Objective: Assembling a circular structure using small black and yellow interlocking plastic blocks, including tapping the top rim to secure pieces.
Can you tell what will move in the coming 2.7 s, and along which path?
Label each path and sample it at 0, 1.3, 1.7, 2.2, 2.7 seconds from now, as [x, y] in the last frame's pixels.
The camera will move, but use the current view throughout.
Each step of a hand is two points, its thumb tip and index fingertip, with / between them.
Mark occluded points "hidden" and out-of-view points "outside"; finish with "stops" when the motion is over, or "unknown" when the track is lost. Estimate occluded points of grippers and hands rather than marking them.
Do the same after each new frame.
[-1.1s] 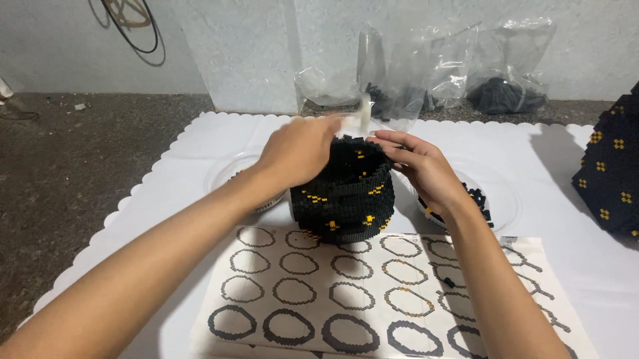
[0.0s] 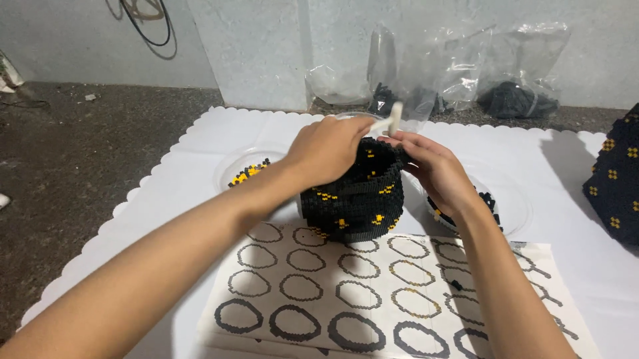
black and yellow round block structure: [351, 192] [352, 204] [354, 204] [388, 237] [388, 246]
small white mallet: [385, 122] [273, 172] [262, 153] [382, 125] [397, 142]
paper instruction sheet with ring diagrams: [391, 296] [363, 317] [367, 327] stops
left hand: [362, 127]/[371, 128] [330, 190]/[303, 195] [314, 171]/[308, 171] [394, 170]/[372, 162] [401, 182]/[382, 173]
right hand: [402, 143]/[389, 132] [432, 158]/[394, 162] [365, 226]/[372, 176] [276, 342]/[329, 269] [437, 249]/[443, 248]

